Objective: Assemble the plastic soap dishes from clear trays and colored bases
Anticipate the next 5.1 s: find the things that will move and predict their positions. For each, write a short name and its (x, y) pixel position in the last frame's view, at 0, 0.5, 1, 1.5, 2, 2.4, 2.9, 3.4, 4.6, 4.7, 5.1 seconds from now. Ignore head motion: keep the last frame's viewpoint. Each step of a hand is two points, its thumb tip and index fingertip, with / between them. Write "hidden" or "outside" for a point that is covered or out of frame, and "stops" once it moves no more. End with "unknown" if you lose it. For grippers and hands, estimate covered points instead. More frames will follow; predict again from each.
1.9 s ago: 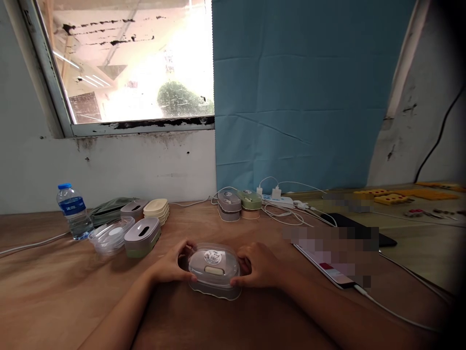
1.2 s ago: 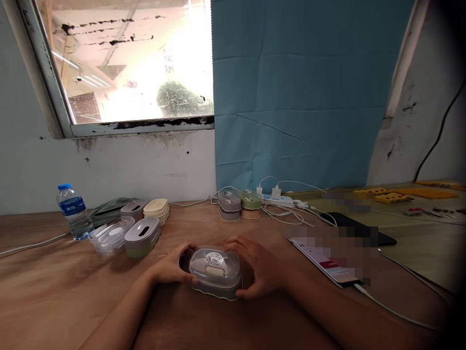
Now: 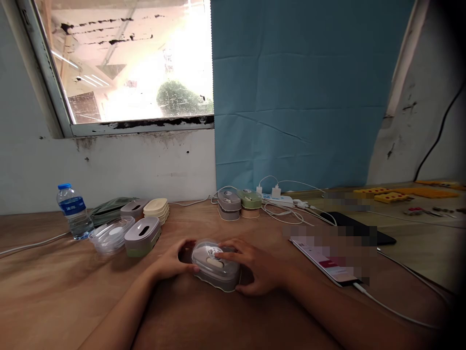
gray soap dish with clear lid: (216, 265) (209, 228) (209, 209) stops
gray slotted soap dish base: (142, 233) (142, 233) (142, 233) (147, 228) (144, 229) (174, 222) (214, 251) (220, 262) stops
left hand: (195, 268)/(195, 242) (181, 246)/(179, 244) (173, 239)/(175, 235) (149, 234)/(148, 226) (149, 232)/(150, 225) (174, 234)/(175, 227) (203, 265)/(208, 259) (182, 242)/(187, 235) (158, 214)/(162, 205) (158, 213)/(161, 204) (156, 212)/(157, 208)
right hand: (240, 289)/(218, 255) (213, 247)/(208, 229) (206, 229)/(208, 209) (209, 227)/(209, 208) (219, 222)/(221, 216) (219, 221)/(217, 217) (233, 254)/(222, 240) (235, 288)/(218, 256) (233, 289)/(229, 267) stops

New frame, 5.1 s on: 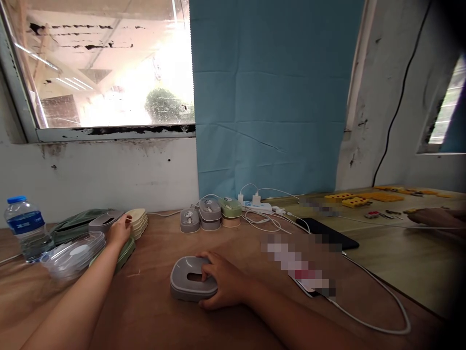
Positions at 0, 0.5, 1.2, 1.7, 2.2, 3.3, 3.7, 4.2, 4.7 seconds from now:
gray slotted soap dish base: (194, 279) (205, 248) (190, 269) (192, 267) (191, 272) (190, 278) (188, 282) stops
cream soap dish insert: (134, 216) (160, 223) (187, 278) (193, 268) (191, 274) (190, 278) stops
left hand: (131, 224)/(132, 220) (153, 240)/(147, 241) (155, 271)/(160, 263) (177, 293)/(175, 265) (176, 304)/(175, 262) (172, 304)/(178, 260) (167, 307)/(176, 268) (165, 308)/(173, 278) (166, 309)/(173, 279)
right hand: (205, 310)/(203, 284) (210, 276)/(211, 258) (201, 295)/(198, 273) (203, 293)/(198, 257) (202, 300)/(195, 259) (209, 308)/(195, 263) (209, 312)/(194, 263) (208, 313)/(194, 264) (208, 316)/(193, 269)

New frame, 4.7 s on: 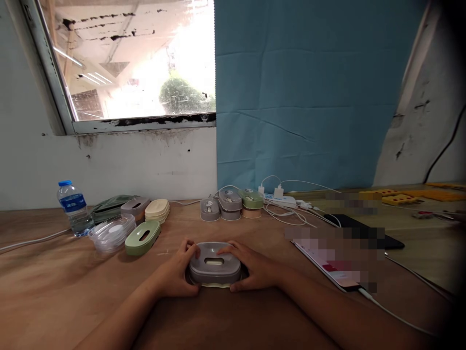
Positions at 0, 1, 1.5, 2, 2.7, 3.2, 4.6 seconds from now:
clear plastic tray lid: (113, 231) (113, 231) (113, 228) (125, 214) (206, 233) (221, 245) (211, 259)
left hand: (196, 285)/(201, 260) (176, 236)/(176, 227) (116, 232)/(116, 227) (131, 219)/(126, 217) (183, 237)/(177, 235) (205, 265)/(197, 252) (194, 264)/(198, 244)
right hand: (237, 296)/(219, 253) (237, 298)/(217, 250) (237, 298)/(217, 252) (236, 297)/(217, 251) (232, 296)/(219, 245) (215, 285)/(225, 230) (224, 286)/(217, 243)

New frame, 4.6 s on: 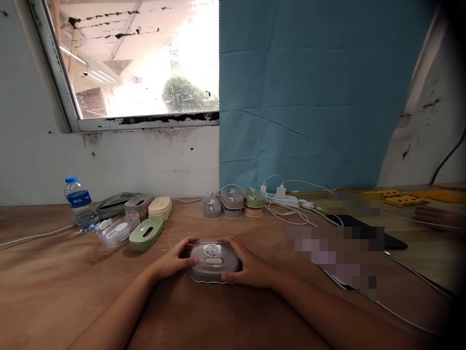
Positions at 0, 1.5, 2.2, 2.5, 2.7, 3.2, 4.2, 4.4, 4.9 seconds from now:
gray slotted soap dish base: (214, 264) (211, 256) (208, 200) (208, 202) (209, 202) (213, 202) stops
clear plastic tray lid: (214, 255) (211, 248) (208, 195) (208, 196) (209, 197) (212, 196) stops
green slotted soap dish base: (146, 233) (146, 233) (146, 233) (146, 233) (142, 233) (149, 230) (236, 256) (239, 245) (246, 239)
left hand: (197, 260)/(201, 241) (186, 235)/(188, 231) (171, 233)/(173, 229) (168, 231)/(170, 228) (160, 228)/(162, 224) (153, 238)/(154, 230) (219, 272)/(226, 271) (199, 237)/(206, 227) (156, 216)/(162, 206)
right hand: (226, 281)/(219, 240) (224, 284)/(215, 239) (204, 207)/(209, 190) (202, 205)/(210, 192) (202, 204)/(211, 193) (207, 258)/(206, 250) (250, 282)/(239, 255) (246, 267)/(243, 244) (250, 253)/(251, 239)

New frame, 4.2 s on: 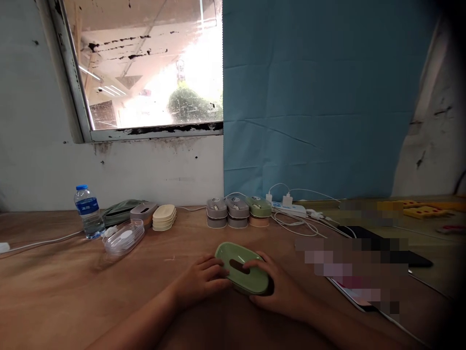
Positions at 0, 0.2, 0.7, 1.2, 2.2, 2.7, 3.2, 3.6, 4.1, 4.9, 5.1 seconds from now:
green slotted soap dish base: (242, 269) (244, 258) (251, 251) (252, 249) (257, 243) (241, 265) (236, 283) (236, 285) (237, 289) stops
cream soap dish insert: (164, 212) (164, 212) (166, 213) (166, 214) (218, 254) (237, 297) (236, 307) (236, 309) (236, 287) stops
left hand: (224, 286)/(231, 285) (203, 247)/(210, 238) (161, 224)/(167, 214) (162, 222)/(166, 216) (200, 258)/(206, 253) (212, 321)/(221, 289) (212, 312)/(217, 260) (213, 307)/(217, 263) (213, 313)/(218, 266) (152, 231)/(152, 221) (131, 235)/(129, 227)
right hand: (257, 299)/(245, 268) (252, 281)/(249, 256) (256, 266)/(257, 252) (256, 264)/(257, 251) (265, 256)/(264, 246) (262, 294)/(253, 258) (261, 316)/(245, 267) (261, 317)/(243, 266) (263, 326)/(242, 272) (261, 325)/(242, 266) (261, 326)/(242, 265)

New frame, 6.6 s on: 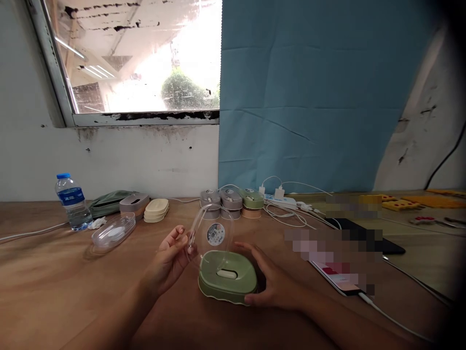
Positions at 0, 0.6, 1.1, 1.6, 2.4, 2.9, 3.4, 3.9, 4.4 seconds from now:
green slotted soap dish base: (227, 277) (231, 278) (231, 278) (228, 278) (228, 278) (228, 279) (201, 263) (184, 212) (189, 209)
cream soap dish insert: (227, 274) (227, 274) (227, 274) (227, 275) (227, 274) (227, 274) (201, 258) hidden hidden
clear plastic tray lid: (211, 233) (226, 249) (235, 250) (228, 265) (228, 267) (228, 267) (201, 252) (184, 206) (189, 202)
left hand: (188, 239)/(183, 232) (225, 279)/(213, 279) (198, 247)/(193, 242) (199, 245)/(197, 248) (207, 257)/(200, 250) (208, 256)/(203, 251) (154, 229)/(154, 228) (150, 229)/(150, 229) (154, 221)/(160, 211)
right hand: (248, 303)/(237, 245) (240, 306)/(242, 240) (246, 283)/(245, 237) (243, 295)/(234, 246) (251, 306)/(235, 247) (259, 311)/(238, 245) (220, 289)/(205, 252) (182, 226)/(178, 216) (188, 235)/(184, 227)

